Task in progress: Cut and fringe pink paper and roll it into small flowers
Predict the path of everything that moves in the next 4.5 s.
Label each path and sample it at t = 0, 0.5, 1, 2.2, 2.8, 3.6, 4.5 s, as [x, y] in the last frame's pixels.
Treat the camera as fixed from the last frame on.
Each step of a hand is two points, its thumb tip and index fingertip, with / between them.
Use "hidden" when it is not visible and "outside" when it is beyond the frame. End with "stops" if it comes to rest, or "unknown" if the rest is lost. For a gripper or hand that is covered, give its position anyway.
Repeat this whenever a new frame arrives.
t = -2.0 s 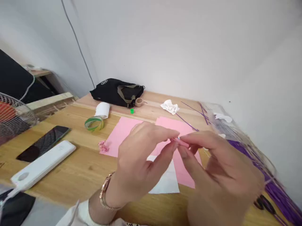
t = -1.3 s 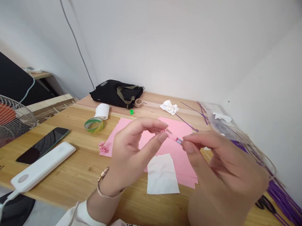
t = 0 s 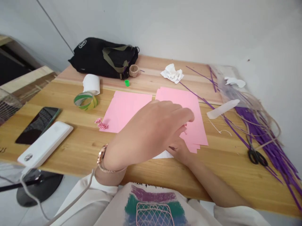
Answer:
small rolled pink paper flower: [184, 127] [182, 119] hidden [173, 99] [164, 97] [165, 103] [168, 105]
flat white tissue sheet: [163, 155] [164, 147] [178, 154] [174, 147] [171, 136] [169, 148] [169, 148]
left hand: [185, 127]/[191, 130] [181, 121]/[196, 118] unknown
right hand: [162, 144]/[160, 146] [166, 142]/[162, 145] [175, 141]/[178, 148] [180, 143]/[174, 143] [177, 139]/[172, 140] [177, 105]/[169, 109] [184, 110]/[175, 107]

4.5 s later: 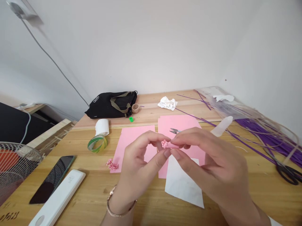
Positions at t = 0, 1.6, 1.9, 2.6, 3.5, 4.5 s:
small rolled pink paper flower: [166, 144] [156, 133] [151, 135] outside [106, 181] [119, 179]
translucent plastic glue bottle: [222, 127] [222, 127] [222, 127] [222, 127] [147, 141] [118, 148]
left hand: [171, 148]/[170, 141] [158, 135]/[157, 132] [152, 137]/[152, 134] outside [106, 181]/[109, 178] [120, 180]/[121, 177]

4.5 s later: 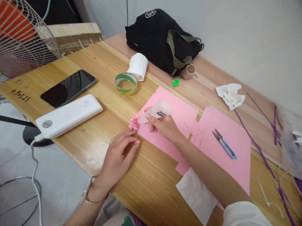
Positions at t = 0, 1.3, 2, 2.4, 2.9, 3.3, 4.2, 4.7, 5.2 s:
translucent plastic glue bottle: [156, 111] [152, 111] [153, 111] [161, 108] [172, 110] [180, 100] [181, 124] [193, 85] [276, 109]
right hand: [145, 115]/[148, 125] [139, 117]/[146, 125] [139, 119]/[149, 128] [154, 108]/[149, 113] [179, 95]/[171, 118] [196, 88]/[178, 114] [168, 116]/[164, 116] [187, 79]/[180, 78] [298, 129]/[283, 112]

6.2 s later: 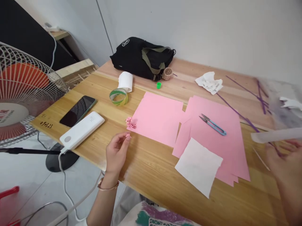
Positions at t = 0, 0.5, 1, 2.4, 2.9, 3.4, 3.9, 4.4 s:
small rolled pink paper flower: [128, 136] [145, 136] [146, 138] [136, 121] [134, 122] [134, 122] [134, 122] hidden
translucent plastic glue bottle: [278, 135] [262, 138] stops
left hand: [131, 136]/[130, 135] [146, 136]/[146, 137] [147, 139]/[148, 139] [136, 135]/[137, 127] [139, 135]/[139, 128] [139, 135]/[139, 127] [134, 129]/[123, 115] [134, 125]/[134, 116]
right hand: [264, 144]/[274, 140] [158, 137]/[154, 139] [147, 138]/[142, 137] [138, 121]/[136, 121] stops

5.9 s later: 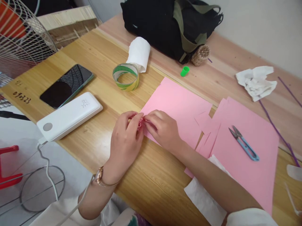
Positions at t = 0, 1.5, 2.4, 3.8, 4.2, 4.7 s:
left hand: [141, 125]/[144, 114] [140, 126]/[144, 113] [135, 128]/[136, 113] [135, 125]/[137, 114] [132, 126]/[136, 112] [131, 126]/[137, 112]

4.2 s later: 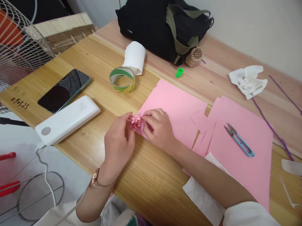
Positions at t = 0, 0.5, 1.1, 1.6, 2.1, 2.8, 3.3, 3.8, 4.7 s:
left hand: [130, 127]/[133, 114] [129, 128]/[134, 113] [133, 129]/[140, 119] [134, 129]/[136, 115] [131, 131]/[128, 113] [134, 131]/[133, 116] [133, 130]/[132, 116] [131, 130]/[137, 116] [131, 129]/[136, 118]

